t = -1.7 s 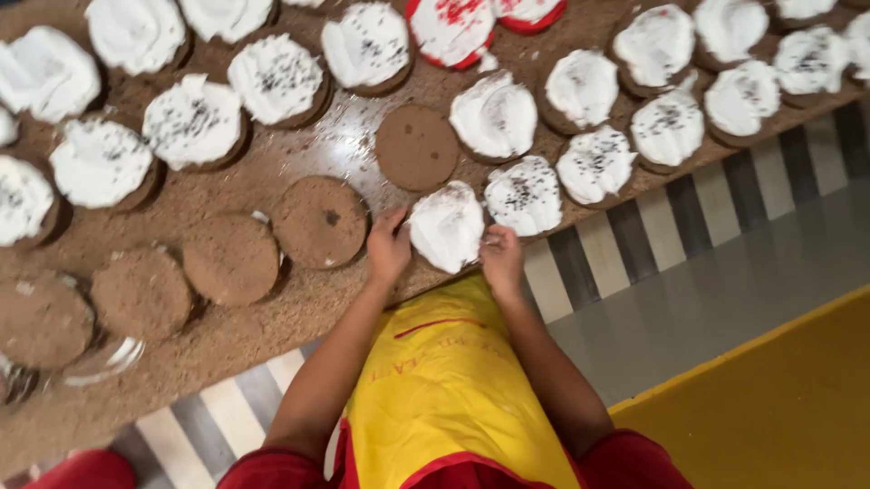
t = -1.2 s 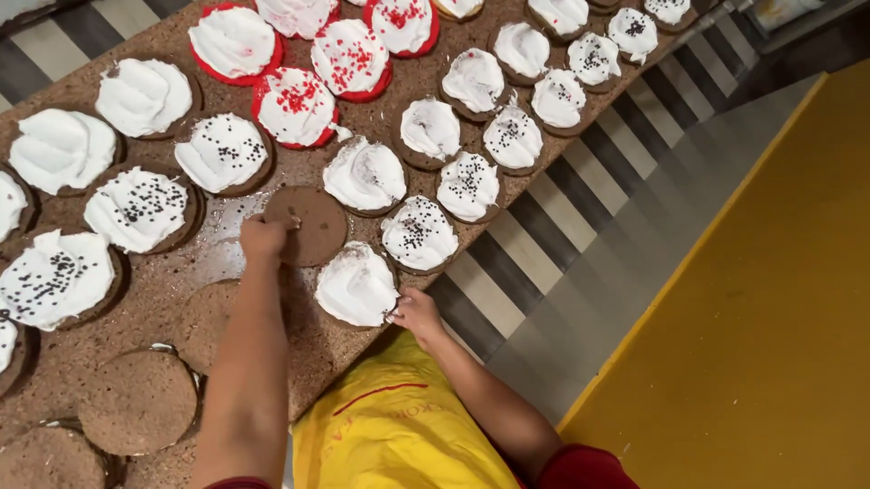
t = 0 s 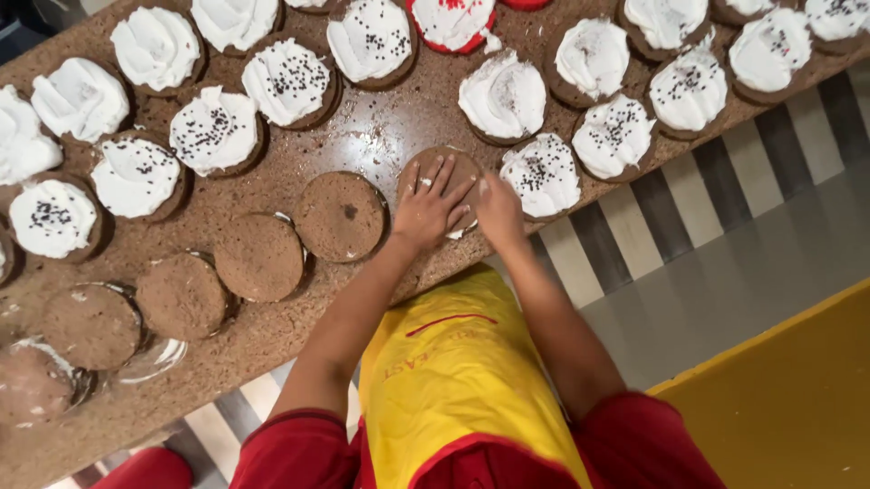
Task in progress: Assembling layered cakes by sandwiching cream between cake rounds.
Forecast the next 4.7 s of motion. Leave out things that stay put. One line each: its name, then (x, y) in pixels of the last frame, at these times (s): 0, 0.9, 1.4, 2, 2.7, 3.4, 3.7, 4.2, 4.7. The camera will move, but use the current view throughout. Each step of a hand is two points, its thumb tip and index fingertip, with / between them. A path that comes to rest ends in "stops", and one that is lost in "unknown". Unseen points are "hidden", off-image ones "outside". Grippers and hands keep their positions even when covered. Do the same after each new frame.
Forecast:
plain chocolate cake round: (440, 190) (432, 184) (256, 255) stops
cream-topped chocolate cake round: (502, 98) (502, 98) (502, 98) (418, 177) (460, 209) hidden hidden hidden hidden
plain chocolate cake round: hidden hidden hidden (390, 126) (427, 128) (436, 186) (435, 195) (421, 175) (442, 155)
left hand: (466, 209)/(469, 176) (456, 216)/(462, 199) (382, 170)/(368, 159) (367, 166)/(377, 161) (414, 126)/(404, 109) (461, 234)/(455, 209) (467, 211)/(474, 178) (431, 222)/(446, 205) (479, 178)/(484, 172)
right hand: (486, 189)/(486, 171) (479, 232)/(470, 223) (496, 198)/(498, 190) (456, 185)/(461, 165) (498, 237)/(495, 226) (486, 221)/(478, 211) (473, 223)/(477, 207) (427, 138)/(429, 132) (459, 230)/(451, 215)

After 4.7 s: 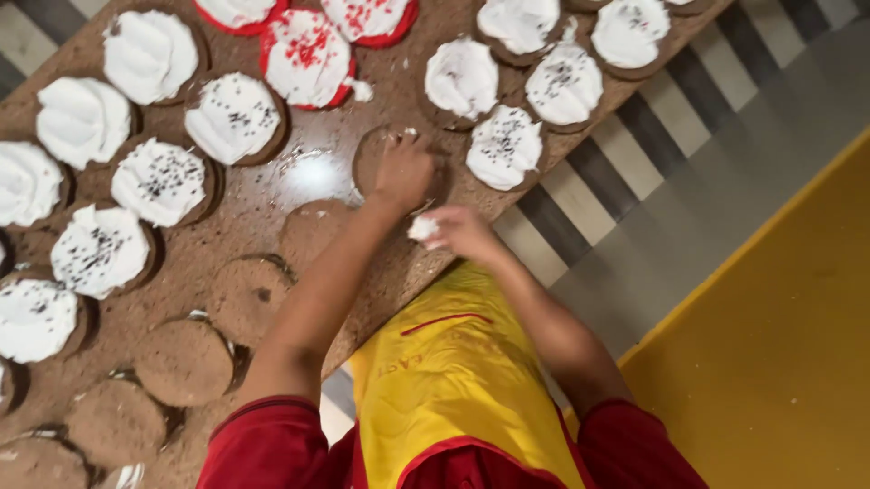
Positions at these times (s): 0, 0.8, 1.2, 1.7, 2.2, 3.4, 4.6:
plain chocolate cake round: (394, 166) (291, 238) stops
cream-topped chocolate cake round: (461, 77) (383, 137) (438, 200) (449, 207) (438, 220) hidden hidden
plain chocolate cake round: hidden hidden (385, 143) (385, 143) (390, 150) (438, 212) (421, 188)
left hand: (438, 175)/(441, 168) (348, 145)/(345, 144) (401, 211)/(393, 200) (409, 218)/(398, 209) (382, 147)/(350, 136) (476, 247)/(465, 201) (440, 234)/(453, 210)
right hand: (434, 230)/(422, 219) (413, 144)/(413, 136) (475, 206)/(477, 186) (497, 206)/(495, 196) (467, 181)/(465, 163) (481, 227)/(479, 210) (466, 176)/(460, 159)

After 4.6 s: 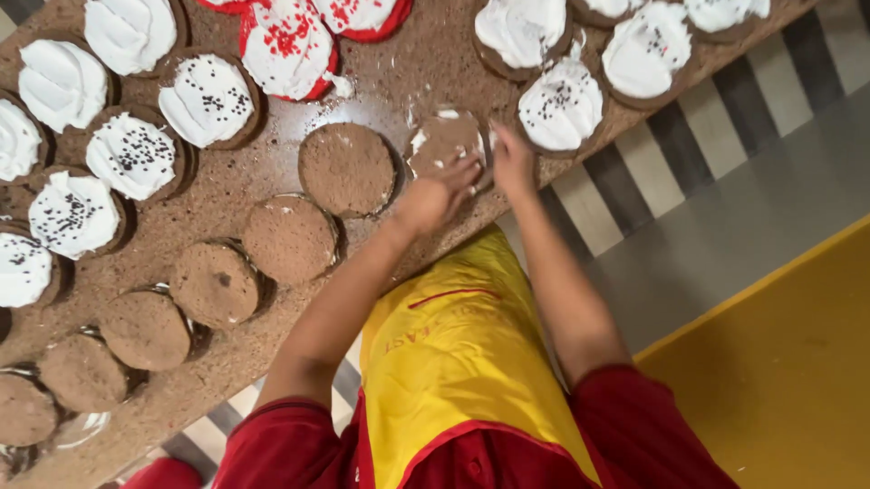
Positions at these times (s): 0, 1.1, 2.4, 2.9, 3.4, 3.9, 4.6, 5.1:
plain chocolate cake round: (446, 149) (455, 150) (377, 194) stops
cream-topped chocolate cake round: (521, 27) (521, 27) (440, 105) (505, 163) (493, 158) hidden hidden hidden
plain chocolate cake round: hidden hidden hidden (455, 89) (459, 80) (475, 133) (464, 147) (447, 148)
left hand: (464, 200)/(480, 176) (464, 178)/(474, 170) (399, 110)/(401, 108) (459, 179)/(450, 161) (446, 100)/(446, 85) (503, 183)/(491, 160) (427, 134)/(423, 144) (471, 194)/(491, 171)
right hand: (499, 141)/(495, 121) (438, 207)/(431, 200) (469, 115)/(467, 111) (543, 175)/(555, 154) (530, 193)/(524, 177) (531, 100)/(526, 80) (499, 148)/(497, 152) (498, 149)/(496, 138)

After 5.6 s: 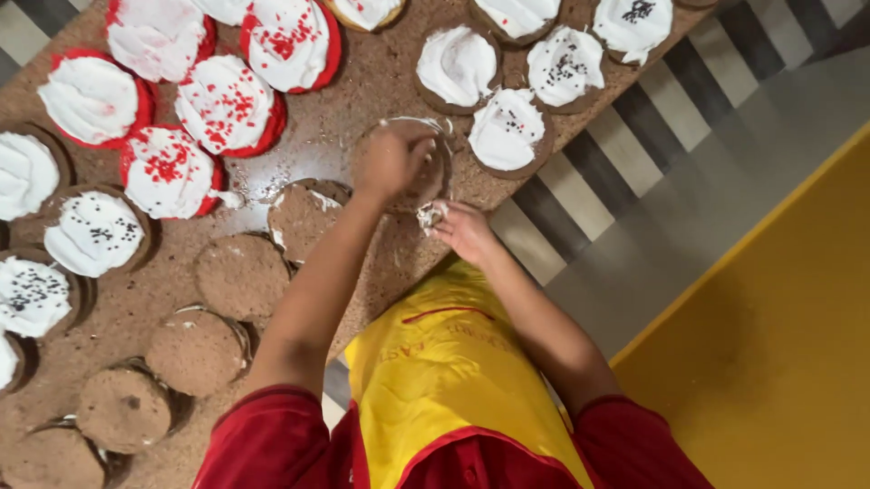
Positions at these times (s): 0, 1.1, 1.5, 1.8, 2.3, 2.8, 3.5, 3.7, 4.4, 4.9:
plain chocolate cake round: (405, 163) (452, 162) (457, 277) stops
cream-topped chocolate cake round: (457, 67) (457, 67) (477, 117) (460, 128) (524, 201) (520, 203) hidden hidden hidden hidden
plain chocolate cake round: hidden hidden hidden hidden (468, 136) (487, 137) (524, 192) (524, 201) (576, 200) (576, 200)
cream-topped chocolate cake round: (517, 12) (517, 12) (517, 12) (517, 12) (517, 12) (517, 12) (517, 12) (517, 12) (504, 115) (511, 200)
left hand: (427, 149)/(432, 141) (464, 197)/(459, 189) (450, 126)/(433, 125) (417, 131)/(414, 121) (487, 209)/(478, 195) (463, 136)/(431, 117) (532, 226)/(510, 191) (520, 203)/(510, 167) (471, 122)/(465, 123) (480, 226)/(472, 215)
right hand: (446, 210)/(437, 203) (537, 153)/(537, 150) (511, 120)/(509, 112) (488, 127)/(492, 123) (557, 199)/(566, 180) (563, 222)/(560, 208) (526, 205)/(522, 199) (533, 211)/(525, 196) (527, 124)/(528, 121) (551, 206)/(555, 186)

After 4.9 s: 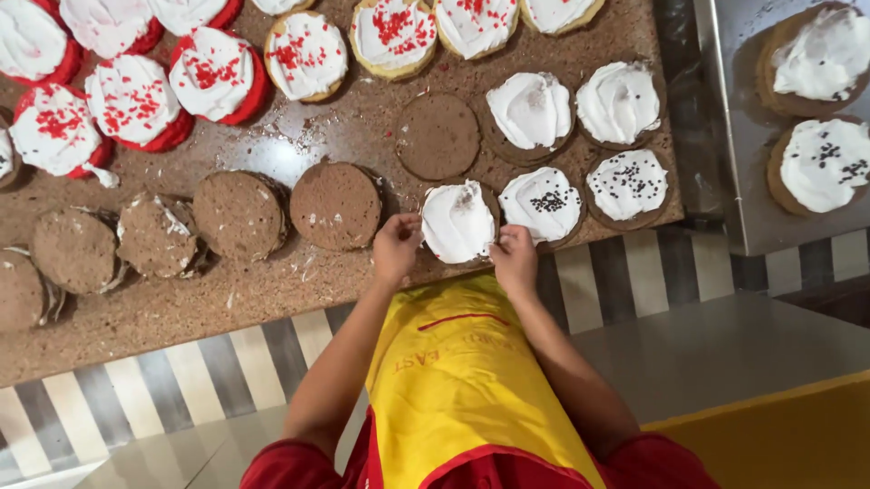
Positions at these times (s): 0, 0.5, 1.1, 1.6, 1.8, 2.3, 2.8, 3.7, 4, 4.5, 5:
plain chocolate cake round: (436, 136) (457, 145) (471, 192) (497, 189) (466, 166) (419, 180) stops
cream-topped chocolate cake round: (529, 111) (529, 111) (529, 111) (529, 111) (529, 111) (547, 117) (547, 201) hidden hidden hidden hidden
plain chocolate cake round: hidden hidden hidden hidden hidden hidden (477, 139) (470, 195) (474, 188) (465, 174) (414, 180)
cream-topped chocolate cake round: (617, 103) (617, 103) (617, 103) (617, 103) (617, 103) (617, 103) (617, 103) (617, 103) (617, 103) (617, 103) (547, 140)
left hand: (420, 231)/(418, 219) (442, 145)/(411, 107) (472, 237)/(482, 215) (514, 224)/(522, 186) (519, 183)/(515, 144) (471, 135)/(470, 128) (460, 229)/(452, 217) (475, 238)/(489, 215) (492, 235)/(495, 209) (530, 156)/(522, 130) (489, 130)/(491, 134)
right hand: (490, 244)/(502, 229) (509, 264)/(512, 248) (490, 234)/(491, 215) (503, 244)/(506, 228) (505, 223)/(504, 208) (522, 152)/(530, 147) (528, 240)/(539, 228) (490, 233)/(492, 218) (498, 240)/(501, 222) (528, 206)/(525, 196) (551, 161)/(555, 149)

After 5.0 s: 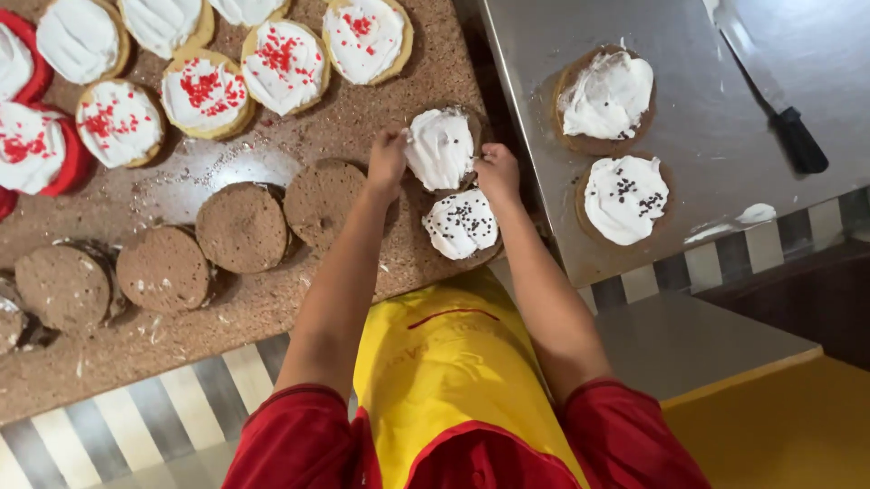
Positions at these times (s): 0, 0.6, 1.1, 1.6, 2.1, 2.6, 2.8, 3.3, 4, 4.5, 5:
cream-topped chocolate cake round: (440, 148) (458, 210) (449, 202) hidden hidden hidden hidden hidden hidden hidden hidden
plain chocolate cake round: hidden (441, 124) (441, 129) (421, 184) (432, 169) (461, 143) (463, 134) (469, 155) stops
cream-topped chocolate cake round: (605, 96) (605, 96) (605, 96) (605, 96) (605, 96) (605, 96) (605, 96) (605, 96) (584, 110) (573, 207) (561, 200)
plain chocolate cake round: hidden hidden hidden hidden hidden hidden hidden hidden (559, 68) (559, 68) (539, 107)
left hand: (404, 131)/(408, 135) (422, 191)/(417, 180) (435, 144)/(451, 130) (450, 228)/(452, 196) (443, 198)/(446, 176) (461, 194)/(481, 173) (475, 181)/(485, 165) (542, 99)/(532, 86) (525, 112)/(538, 111) (523, 213)/(518, 200) (514, 120)/(500, 105)
right hand: (475, 161)/(480, 147) (508, 222)/(512, 210) (480, 235)/(490, 218) (465, 235)/(467, 218) (454, 143)/(446, 131) (442, 228)/(440, 214) (488, 208)/(484, 198) (654, 149)/(659, 133) (606, 122)/(612, 102) (610, 223)/(628, 201) (619, 220)/(621, 207)

